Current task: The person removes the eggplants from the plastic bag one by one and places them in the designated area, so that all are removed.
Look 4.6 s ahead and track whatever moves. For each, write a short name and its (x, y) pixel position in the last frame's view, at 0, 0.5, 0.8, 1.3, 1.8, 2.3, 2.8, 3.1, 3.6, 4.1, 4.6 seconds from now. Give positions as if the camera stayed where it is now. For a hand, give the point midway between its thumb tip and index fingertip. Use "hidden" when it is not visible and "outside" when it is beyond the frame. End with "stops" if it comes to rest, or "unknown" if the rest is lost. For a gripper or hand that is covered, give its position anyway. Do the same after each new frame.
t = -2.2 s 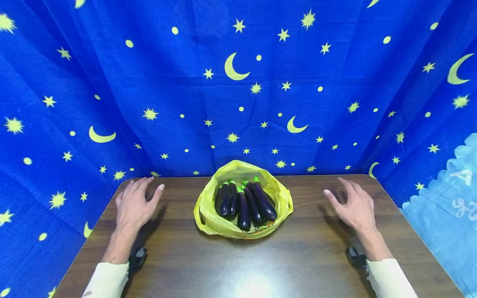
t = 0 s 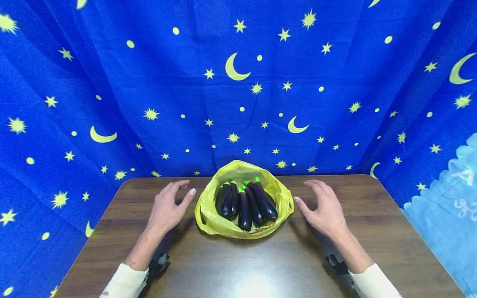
dark purple eggplant: (265, 201) (265, 201) (265, 201) (265, 201) (265, 201) (265, 201) (263, 196) (262, 197) (264, 195) (265, 194) (272, 189)
left hand: (189, 186) (196, 185) (201, 182) (207, 181) (212, 177) (216, 177) (212, 181) stops
right hand: (300, 191) (288, 192) (280, 191) (272, 191) (263, 189) (256, 191) (256, 197) (258, 199) (263, 196) (265, 198) (272, 193)

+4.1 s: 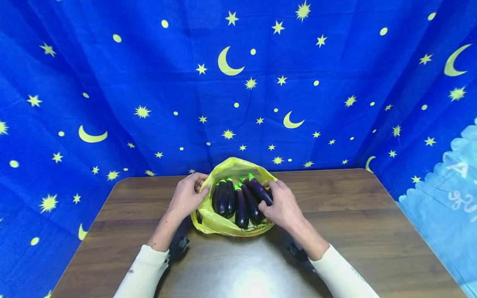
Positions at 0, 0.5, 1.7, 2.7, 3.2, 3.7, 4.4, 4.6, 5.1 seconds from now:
dark purple eggplant: (261, 192) (267, 187) (289, 179) (294, 184) (296, 187) stops
right hand: (262, 196) (268, 190) (289, 181) (296, 186) (296, 190) stops

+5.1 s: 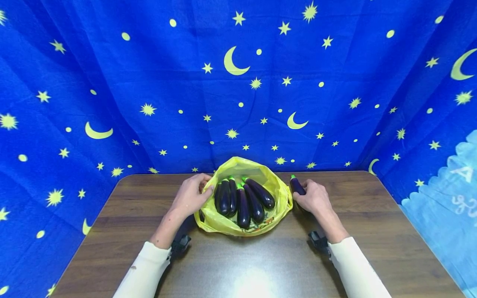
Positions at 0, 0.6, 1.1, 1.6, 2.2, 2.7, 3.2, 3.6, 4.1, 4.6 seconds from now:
right hand: (298, 191) (301, 186) (296, 182) (287, 184) (272, 190) (263, 192) stops

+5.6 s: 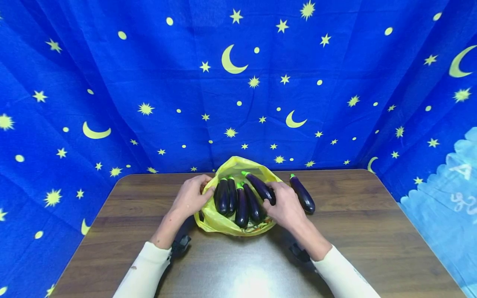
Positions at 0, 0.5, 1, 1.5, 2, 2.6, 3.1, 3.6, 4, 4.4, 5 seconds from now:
dark purple eggplant: (261, 189) (266, 187) (274, 181) (280, 178) (288, 177) (295, 176) (299, 179) (304, 180) (308, 182) (310, 185) (311, 190)
right hand: (264, 193) (269, 191) (278, 187) (284, 183) (292, 181) (299, 181) (303, 182) (308, 183) (311, 185) (314, 187) (316, 192)

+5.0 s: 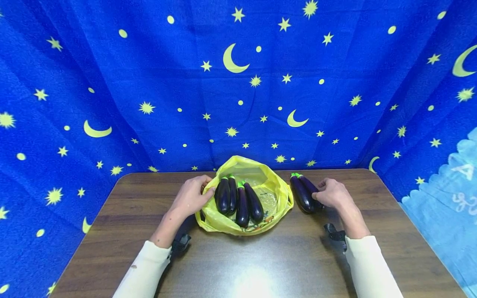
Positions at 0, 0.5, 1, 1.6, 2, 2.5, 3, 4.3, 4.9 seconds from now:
right hand: (317, 192) (316, 193) (315, 186) (306, 181) (300, 180) (286, 183) (271, 189) (254, 202) (257, 202)

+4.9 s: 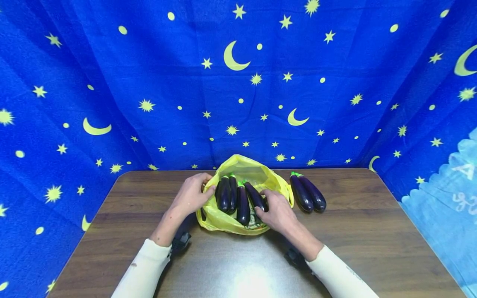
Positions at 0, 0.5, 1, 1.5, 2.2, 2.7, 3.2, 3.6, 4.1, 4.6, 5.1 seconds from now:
dark purple eggplant: (256, 198) (256, 197) (257, 198) (260, 193) (263, 189) (271, 185) (282, 177) (290, 174) (299, 173) (305, 172) (311, 173)
right hand: (257, 201) (257, 201) (259, 201) (263, 198) (267, 195) (275, 191) (286, 184) (296, 181) (304, 179) (310, 178) (315, 179)

